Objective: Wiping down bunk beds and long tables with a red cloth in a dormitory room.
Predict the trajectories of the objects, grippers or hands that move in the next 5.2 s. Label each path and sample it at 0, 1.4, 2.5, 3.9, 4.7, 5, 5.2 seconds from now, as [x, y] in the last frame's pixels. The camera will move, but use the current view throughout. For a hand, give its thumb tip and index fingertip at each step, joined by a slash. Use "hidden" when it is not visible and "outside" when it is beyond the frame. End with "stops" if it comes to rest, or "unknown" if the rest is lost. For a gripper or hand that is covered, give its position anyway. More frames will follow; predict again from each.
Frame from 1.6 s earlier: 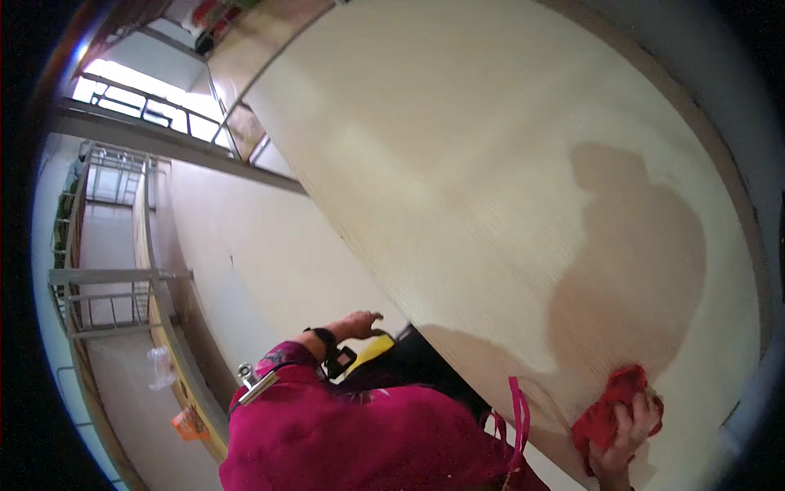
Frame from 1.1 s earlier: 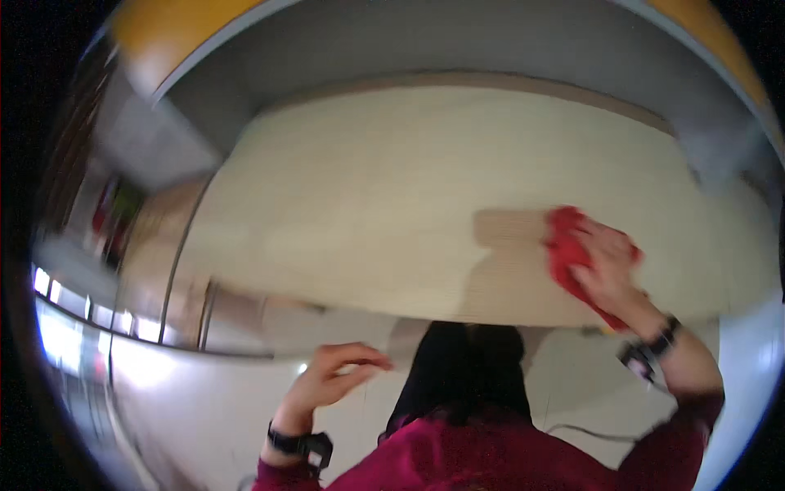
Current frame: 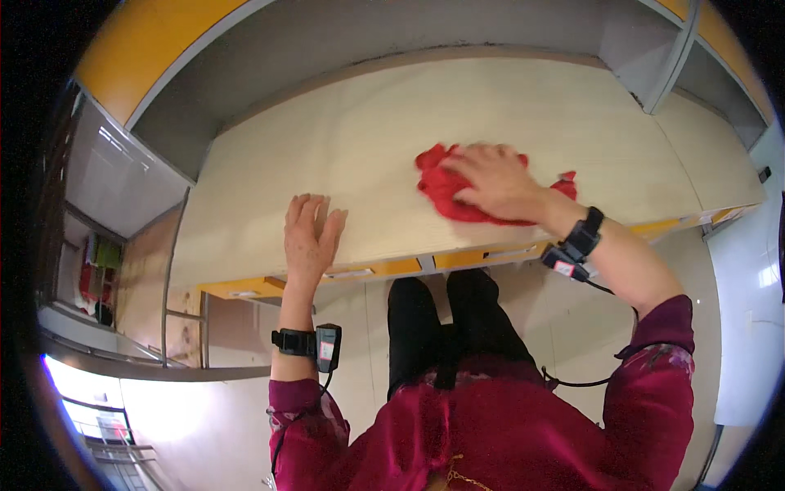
red cloth: [476, 188] [516, 212] [332, 116] [376, 159] [454, 163] [306, 133] [402, 108]
left hand: [341, 218]/[326, 201] [376, 377]/[376, 373] [376, 95]/[354, 88] [345, 113]/[341, 105] [437, 164]/[431, 133] [325, 112]/[301, 111] [420, 105]/[409, 87]
right hand: [465, 197]/[455, 160] [512, 356]/[507, 351] [598, 190]/[603, 174] [607, 183]/[608, 170] stops

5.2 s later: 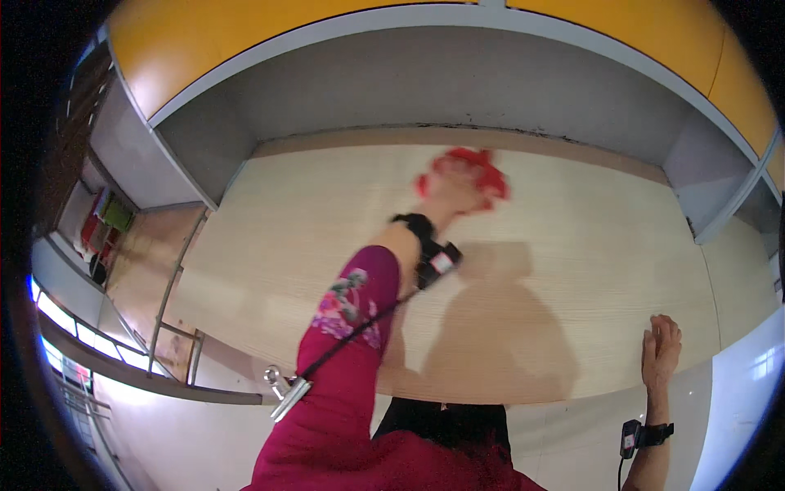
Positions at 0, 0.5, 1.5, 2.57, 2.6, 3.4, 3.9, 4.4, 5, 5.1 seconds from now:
red cloth: [465, 178] [286, 210] [321, 172] [363, 284] [374, 292] [479, 288] [345, 191] [442, 262] [436, 294] [435, 264]
left hand: [497, 200]/[488, 173] [289, 221]/[272, 208] [327, 173]/[309, 161] [330, 319]/[312, 283] [344, 333]/[327, 293] [481, 351]/[488, 301] [379, 184]/[353, 172] [442, 293]/[444, 250] [442, 334]/[446, 282] [445, 301]/[445, 252]
right hand: [655, 337]/[659, 323] [668, 328]/[671, 315] [673, 334]/[675, 321] [664, 312]/[668, 302] [662, 312]/[667, 302] [649, 324]/[656, 309] [645, 332]/[653, 316] [649, 332]/[655, 315] [597, 314]/[599, 291] [595, 315]/[598, 294]

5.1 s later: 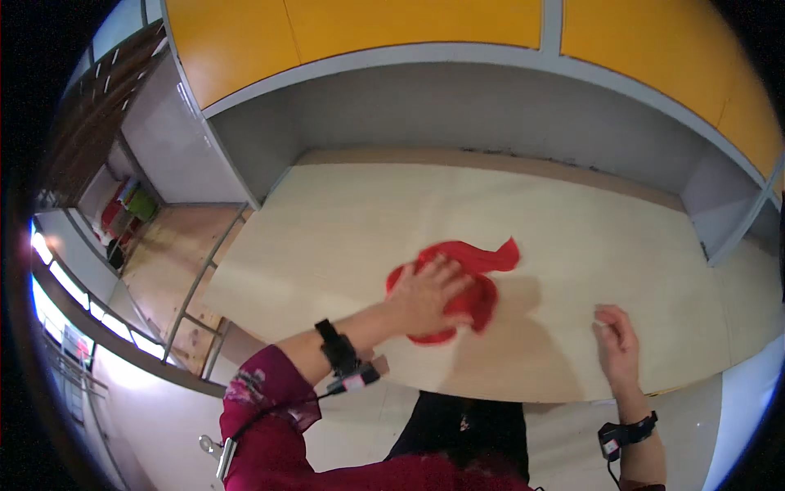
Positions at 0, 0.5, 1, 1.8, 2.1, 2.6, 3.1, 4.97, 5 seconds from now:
red cloth: [446, 287] [472, 316] [468, 261] [485, 275] [431, 271] [578, 333] [402, 211] [303, 222] [328, 218]
left hand: [464, 317]/[463, 273] [483, 354]/[488, 309] [499, 287]/[487, 251] [501, 304]/[494, 259] [447, 293]/[439, 250] [574, 370]/[594, 330] [436, 224]/[411, 200] [330, 219]/[308, 210] [353, 215]/[331, 204]
right hand: [602, 329]/[604, 309] [593, 350]/[594, 329] [593, 356]/[605, 325] [603, 353]/[613, 327] [624, 353]/[630, 335] [624, 354]/[630, 337] [622, 353]/[624, 343] [630, 357]/[626, 350] [631, 357]/[627, 350]

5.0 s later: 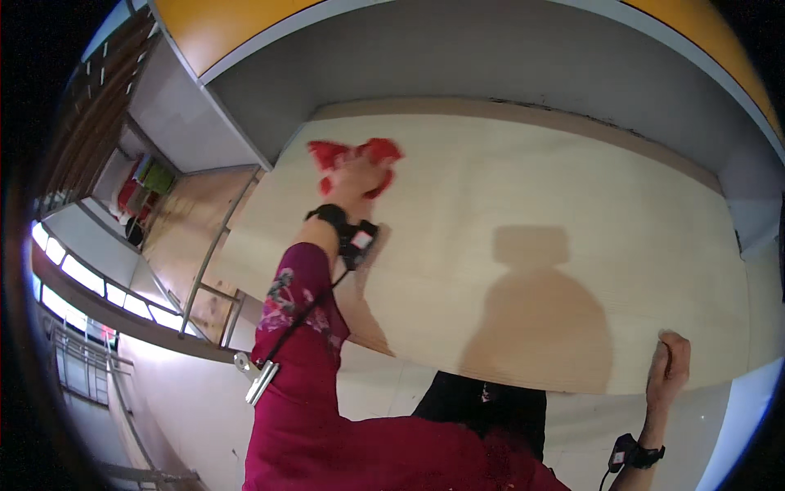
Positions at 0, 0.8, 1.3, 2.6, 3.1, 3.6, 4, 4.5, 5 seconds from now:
red cloth: [357, 166] [292, 184] [503, 160] [294, 202] [307, 178] [503, 271] [499, 156] [473, 219] [486, 196]
left hand: [384, 163]/[360, 151] [315, 173]/[288, 175] [525, 178]/[508, 150] [320, 210]/[297, 193] [330, 169]/[305, 163] [509, 295]/[522, 237] [530, 171]/[507, 145] [480, 243]/[477, 200] [504, 221]/[496, 181]

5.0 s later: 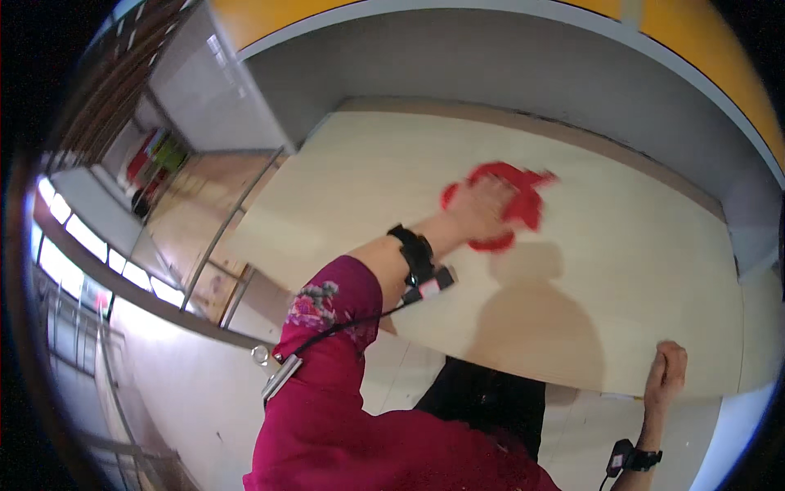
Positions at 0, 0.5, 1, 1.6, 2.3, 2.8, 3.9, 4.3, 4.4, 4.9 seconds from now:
red cloth: [497, 203] [275, 199] [453, 245] [472, 159] [351, 153] [328, 218] [394, 183] [405, 280] [319, 244] [276, 206]
left hand: [513, 227]/[507, 189] [297, 190]/[271, 190] [453, 268]/[460, 219] [497, 175]/[478, 150] [379, 152]/[356, 141] [342, 231]/[328, 205] [433, 192]/[410, 172] [408, 312]/[408, 262] [334, 261]/[321, 227] [305, 196]/[281, 193]

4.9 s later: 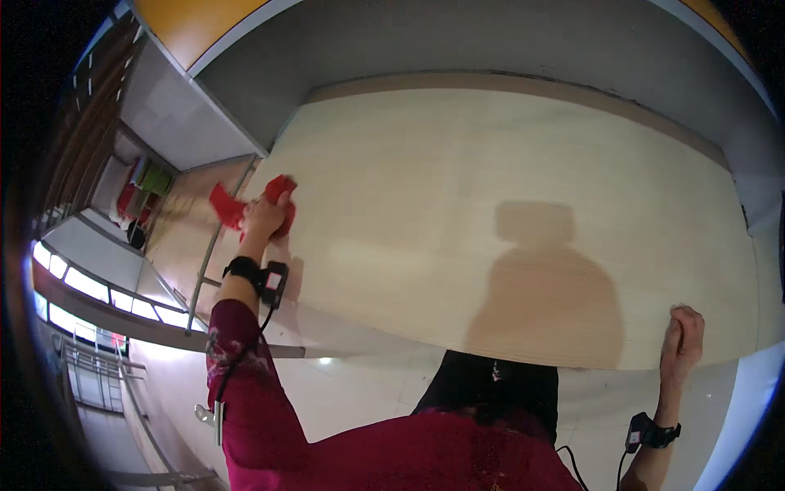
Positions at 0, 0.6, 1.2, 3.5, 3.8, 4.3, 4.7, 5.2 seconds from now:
red cloth: [261, 209] [548, 239] [457, 164] [708, 247] [650, 282] [752, 325] [741, 315] [621, 244]
left hand: [288, 193]/[265, 194] [548, 282]/[564, 234] [483, 180]/[472, 152] [471, 298]/[470, 255] [455, 299]/[454, 262] [450, 292]/[447, 262] [454, 297]/[453, 273] [434, 301]/[433, 273]
right hand: [678, 321]/[676, 313] [676, 321]/[673, 316] [658, 318]/[659, 310] [682, 249]/[696, 232] [632, 322]/[642, 288] [760, 305]/[763, 301] [728, 270]/[739, 265] [590, 272]/[587, 225]

